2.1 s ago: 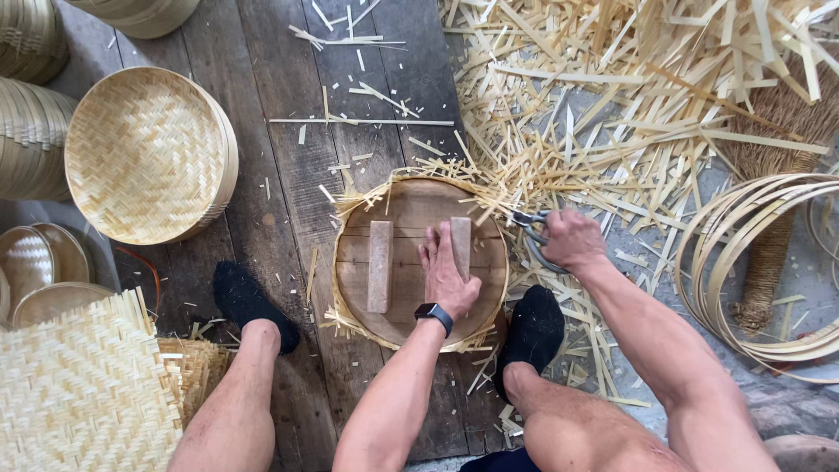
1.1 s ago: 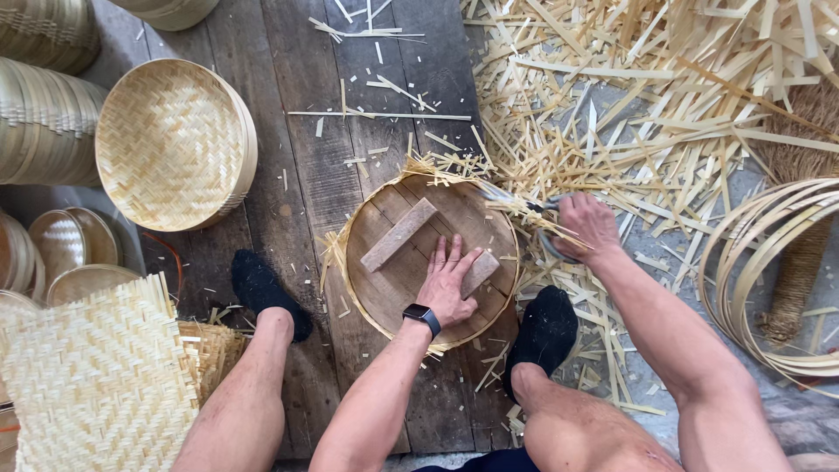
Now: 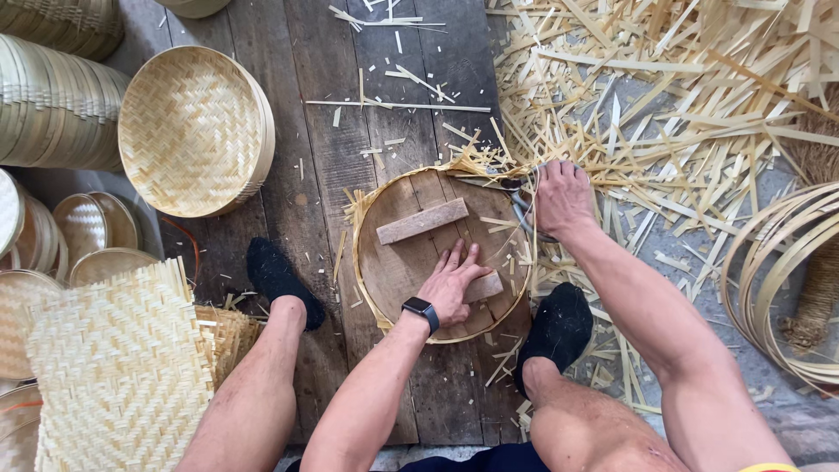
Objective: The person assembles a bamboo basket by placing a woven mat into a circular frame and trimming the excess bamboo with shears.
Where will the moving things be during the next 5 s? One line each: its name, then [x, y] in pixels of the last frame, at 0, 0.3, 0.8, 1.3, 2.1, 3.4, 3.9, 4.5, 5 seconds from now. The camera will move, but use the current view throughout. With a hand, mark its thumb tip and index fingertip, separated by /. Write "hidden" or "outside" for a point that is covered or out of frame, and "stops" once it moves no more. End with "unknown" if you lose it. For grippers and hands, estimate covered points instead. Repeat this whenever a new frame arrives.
metal shears: [519, 191] [538, 204] [544, 208] [545, 202] [540, 214] [547, 196] [527, 197] [531, 201] [542, 196]
left hand: [458, 309]/[487, 271] [450, 320]/[475, 290] [463, 250]/[400, 233] [482, 240]/[406, 224] [498, 265]/[427, 218] [464, 296]/[465, 233] [456, 299]/[475, 248] [445, 312]/[480, 274] [436, 321]/[474, 289]
right hand: [546, 189]/[552, 174] [554, 219]/[575, 194] [560, 223]/[570, 199] [573, 208]/[583, 205] [551, 220]/[575, 213] [557, 203]/[585, 203] [547, 193]/[564, 200] [543, 204]/[569, 195] [548, 209]/[575, 199]

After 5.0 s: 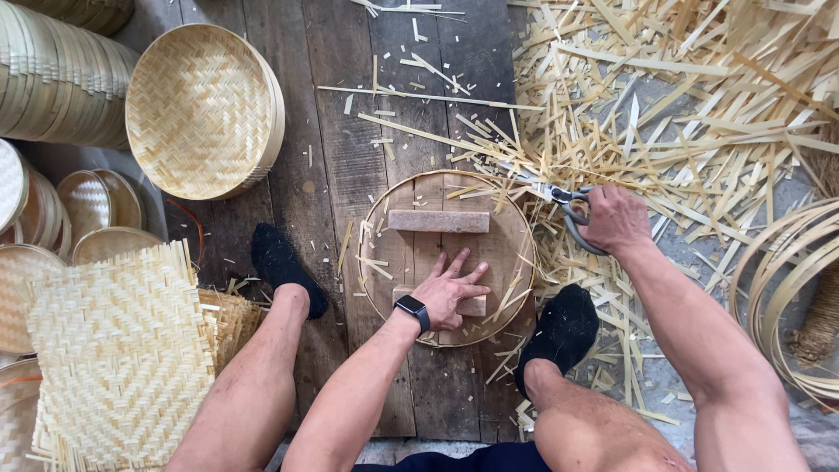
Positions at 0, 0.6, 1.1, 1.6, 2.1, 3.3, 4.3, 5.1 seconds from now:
metal shears: [562, 198] [568, 201] [525, 200] [522, 199] [519, 192] [640, 176] [644, 190] [644, 190]
left hand: [447, 320]/[487, 290] [467, 247]/[413, 233] [497, 239]/[420, 227] [502, 257]/[430, 221] [506, 272]/[441, 218] [480, 176]/[479, 177] [386, 216]/[380, 212] [378, 281]/[378, 286]
right hand: [568, 211]/[597, 203] [575, 219]/[603, 204] [550, 204]/[566, 203] [555, 201]/[561, 196] [542, 198]/[558, 192] [637, 219]/[674, 205] [547, 323]/[551, 321] [544, 266]/[547, 258]

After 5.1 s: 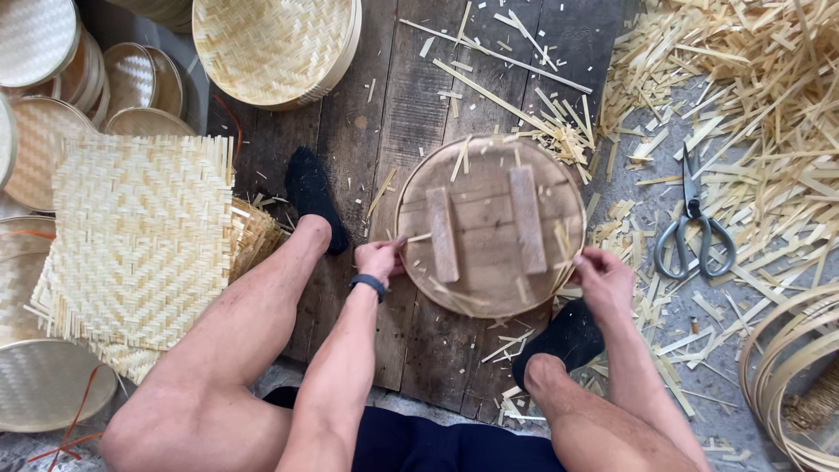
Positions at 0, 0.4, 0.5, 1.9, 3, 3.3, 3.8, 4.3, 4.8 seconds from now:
round wooden mold with two blocks: [489, 226] [501, 190] [501, 190] [578, 266] hidden hidden [507, 186] stops
round woven bamboo tray: [489, 227] [500, 192] [500, 192] [418, 128] [507, 186] [519, 169] [318, 11] [270, 21] [283, 28]
left hand: [403, 236]/[400, 241] [455, 270]/[450, 269] [456, 271]/[451, 270] [331, 127]/[348, 113] [557, 289]/[573, 256] [472, 276]/[488, 255] [308, 124]/[321, 111] [304, 104]/[308, 88] [283, 108]/[276, 72]
right hand: [578, 260]/[580, 254] [573, 246]/[575, 248] [575, 246]/[578, 251] [607, 248]/[581, 231] [577, 291]/[580, 287] [577, 287]/[578, 284] [571, 277]/[574, 274] stops

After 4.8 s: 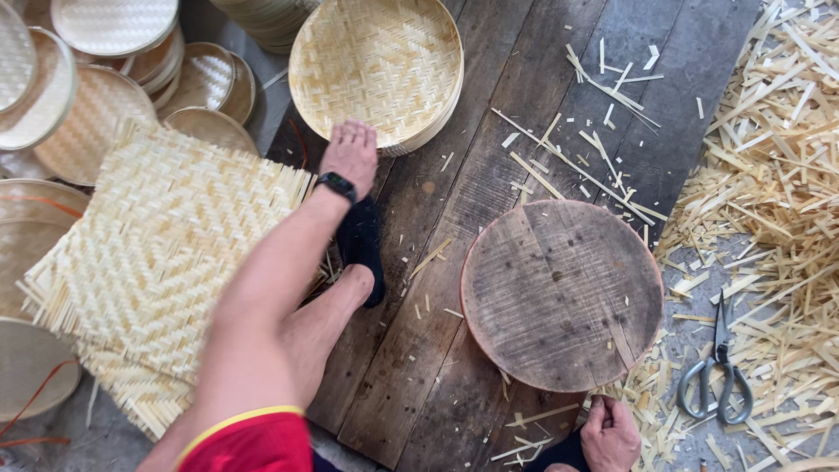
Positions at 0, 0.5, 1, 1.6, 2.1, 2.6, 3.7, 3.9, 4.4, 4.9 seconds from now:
square woven bamboo mat: [170, 249] [179, 260] [83, 205] [592, 328] [580, 316] [653, 363] [566, 292] [572, 298] [581, 320] [593, 334]
left hand: [363, 153]/[370, 119] [286, 325]/[219, 277] [70, 331]/[68, 287] [518, 373]/[528, 343] [466, 279]/[457, 271] [594, 427]/[602, 427] [459, 263]/[446, 242] [461, 258]/[444, 239] [456, 258]/[421, 223] [443, 252]/[405, 223]
right hand: [598, 399]/[600, 399] [607, 403]/[608, 403] [618, 394]/[621, 397] [656, 380]/[656, 373] [651, 380]/[696, 376] [554, 363]/[572, 326] [749, 411]/[786, 410] outside outside outside

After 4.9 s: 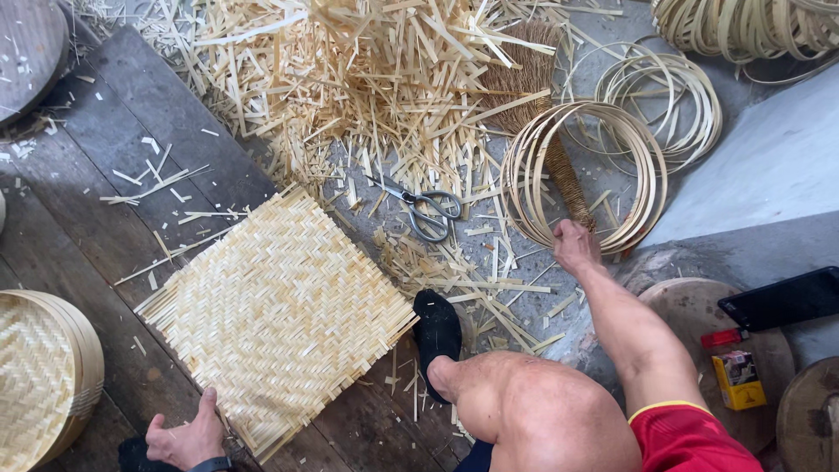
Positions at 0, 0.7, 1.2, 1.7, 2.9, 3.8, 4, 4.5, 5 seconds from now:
thin bamboo hoop: [596, 180] [616, 181] [291, 134] [263, 279] [261, 300] [296, 295] stops
left hand: [211, 393]/[160, 423] [191, 407]/[143, 441] [166, 288]/[206, 257] [108, 373]/[144, 386] [128, 376]/[154, 385] [241, 363]/[227, 364] [238, 362]/[225, 363] [238, 360]/[225, 359] [238, 357]/[233, 357]
right hand: [556, 238]/[558, 232] [593, 194]/[584, 197] [406, 274]/[377, 273] [288, 123]/[311, 156] [342, 186]/[343, 211] [365, 250]/[365, 233] [366, 252]/[366, 239] [370, 250]/[370, 241] [373, 251]/[374, 241]

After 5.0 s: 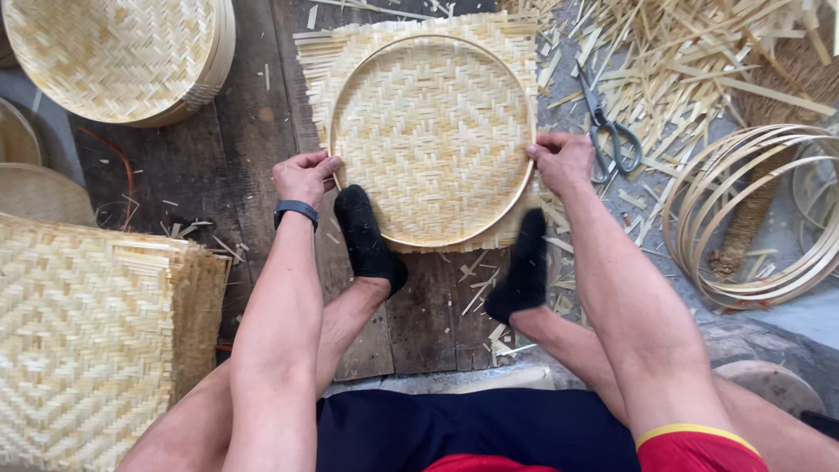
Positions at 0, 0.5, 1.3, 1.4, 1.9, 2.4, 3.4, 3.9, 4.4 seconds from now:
left hand: [336, 158]/[329, 154] [358, 126]/[335, 105] [316, 110]/[311, 114] [322, 141]/[328, 144] [327, 152]/[334, 154] [421, 46]/[414, 19] [416, 34]/[413, 40] [419, 27]/[405, 55] [421, 31]/[411, 61]
right hand: [531, 149]/[538, 138] [504, 155]/[528, 121] [541, 122]/[534, 123] [539, 120]/[531, 122] [541, 124]/[528, 133] [398, 247]/[401, 188] [443, 60]/[451, 22] [480, 28]/[491, 36] [486, 40]/[512, 62]

